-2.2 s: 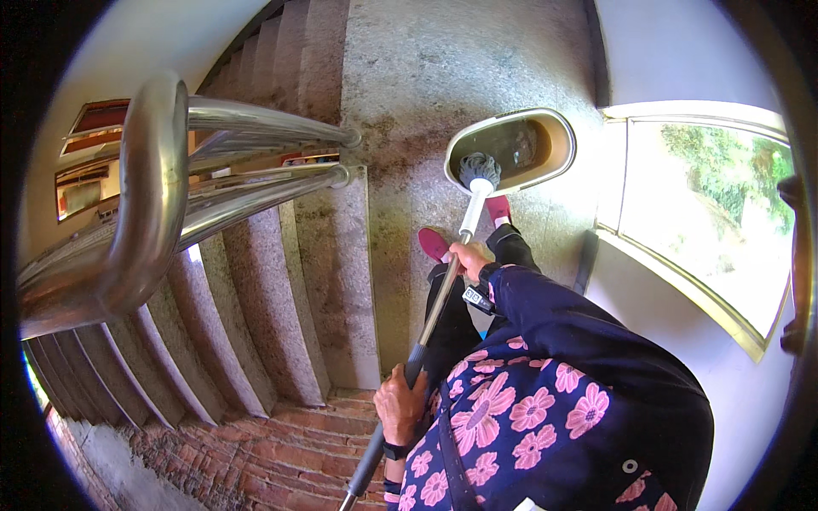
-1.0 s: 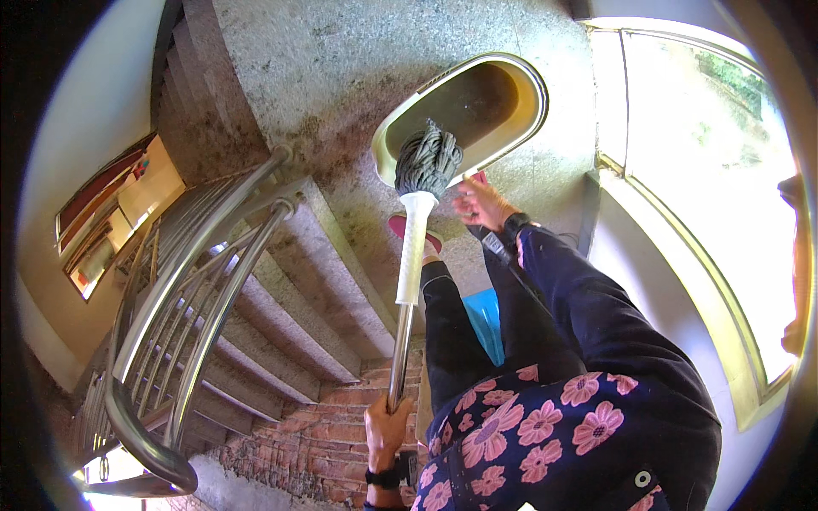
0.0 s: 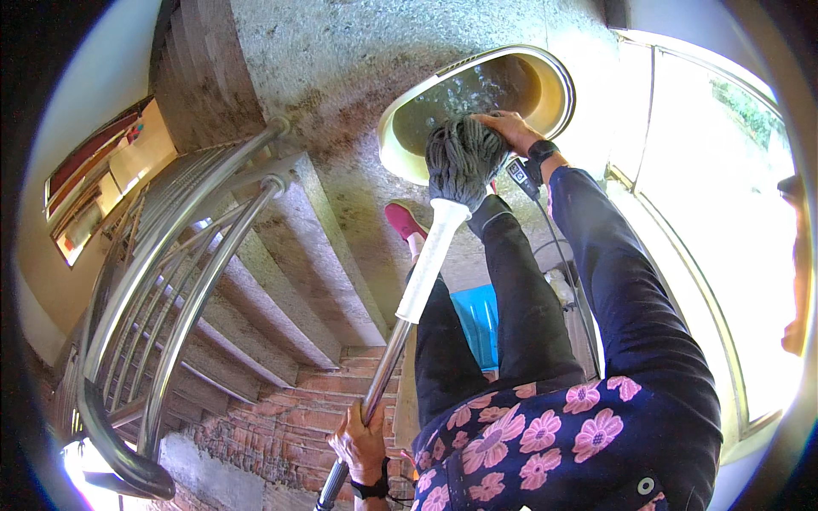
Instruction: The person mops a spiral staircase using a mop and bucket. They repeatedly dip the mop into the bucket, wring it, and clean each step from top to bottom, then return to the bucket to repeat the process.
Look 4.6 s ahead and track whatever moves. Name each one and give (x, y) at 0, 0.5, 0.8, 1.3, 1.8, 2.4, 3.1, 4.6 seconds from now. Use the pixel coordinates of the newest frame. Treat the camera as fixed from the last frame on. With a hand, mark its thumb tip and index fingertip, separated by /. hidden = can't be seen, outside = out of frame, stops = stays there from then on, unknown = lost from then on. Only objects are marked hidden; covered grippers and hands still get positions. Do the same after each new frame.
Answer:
gray string mop with metal handle: (409, 314) (422, 299) (424, 304) (437, 311) (446, 340) (434, 357) (403, 313) (382, 325)
left hand: (382, 410)/(361, 409) (400, 367)/(383, 371) (410, 361)/(396, 373) (417, 372)/(412, 369) (443, 393)/(439, 375) (448, 385)/(451, 376) (377, 343)/(370, 340) (375, 350)/(366, 353)
right hand: (472, 121)/(470, 117) (455, 124)/(463, 109) (453, 135)/(466, 114) (514, 149)/(536, 143) (603, 225)/(615, 204) (684, 257)/(641, 216) (529, 120)/(548, 116) (519, 150)/(502, 118)

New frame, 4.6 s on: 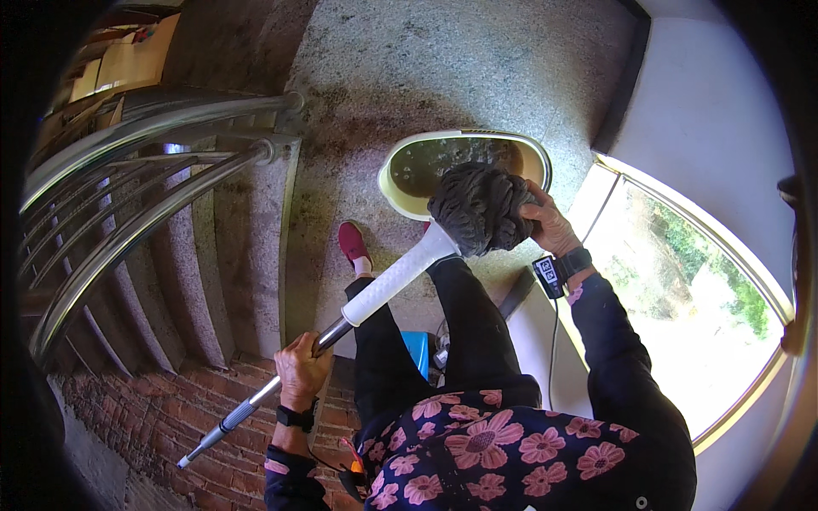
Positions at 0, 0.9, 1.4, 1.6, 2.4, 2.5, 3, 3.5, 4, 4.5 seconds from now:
gray string mop with metal handle: (355, 314) (379, 360) (369, 340) (360, 319) (367, 304) (365, 305) (334, 346) (353, 331) (343, 328) (357, 324)
left hand: (327, 343)/(318, 344) (374, 390)/(379, 379) (353, 357)/(344, 354) (343, 336)/(333, 330) (362, 316)/(346, 312) (364, 317)/(346, 316) (333, 357)/(317, 361) (355, 340)/(338, 343) (371, 318)/(354, 318) (395, 307)/(377, 304)
right hand: (523, 208)/(513, 183) (667, 234)/(598, 184) (552, 188)/(531, 188) (523, 190)/(512, 188) (502, 181)/(515, 187) (502, 188)/(508, 177) (517, 253)/(497, 197) (513, 209)/(502, 179) (500, 177)/(505, 179) (490, 182)/(515, 183)

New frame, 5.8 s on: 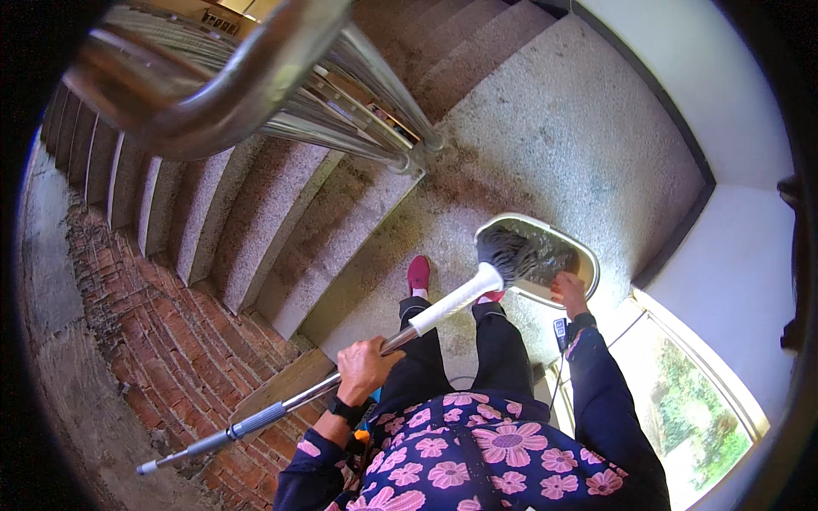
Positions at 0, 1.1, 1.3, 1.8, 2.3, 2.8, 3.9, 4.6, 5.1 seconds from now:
gray string mop with metal handle: (371, 356) (289, 353) (290, 368) (304, 408) (296, 407) (294, 363) (255, 401) (239, 376) (248, 428)
left hand: (402, 355)/(382, 350) (281, 387)/(280, 383) (286, 405)/(283, 400) (302, 403)/(299, 400) (295, 380)/(283, 374) (264, 434)/(263, 419) outside/(229, 506) (190, 483)/(195, 480) outside
right hand: (558, 276)/(555, 274) (453, 280)/(456, 282) (431, 267)/(436, 268) (407, 290)/(413, 290) (300, 346)/(276, 335) (292, 347)/(287, 341) (300, 347)/(295, 345) (303, 315)/(298, 309) (289, 404)/(284, 403)

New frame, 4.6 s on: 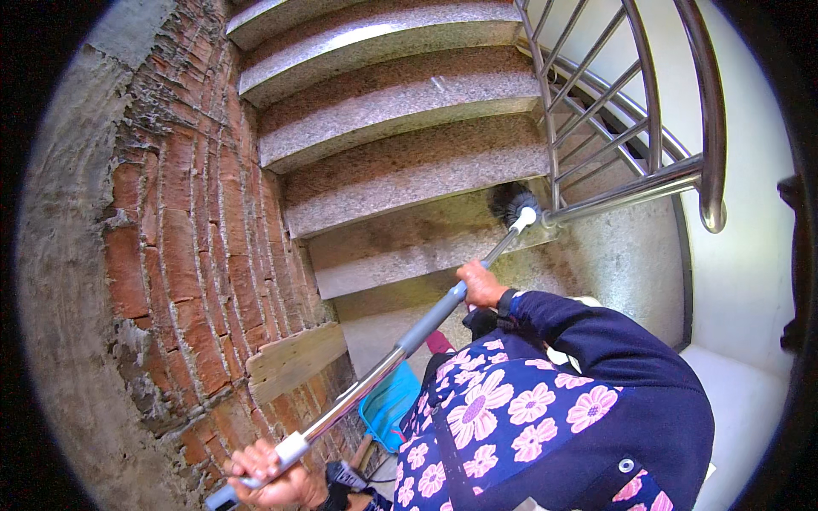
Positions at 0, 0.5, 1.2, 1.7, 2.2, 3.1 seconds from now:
gray string mop with metal handle: (428, 324) (358, 397) (435, 312) (476, 285) (352, 344) (423, 325)
left hand: (228, 480)/(245, 475) outside (248, 488)/(270, 483) (280, 432)/(299, 426) (157, 490)/(166, 481) (185, 439)/(206, 437)
right hand: (464, 292)/(463, 283) (373, 378)/(364, 374) (461, 282)/(456, 275) (498, 259)/(496, 253) (390, 319)/(387, 311) (457, 305)/(455, 297)

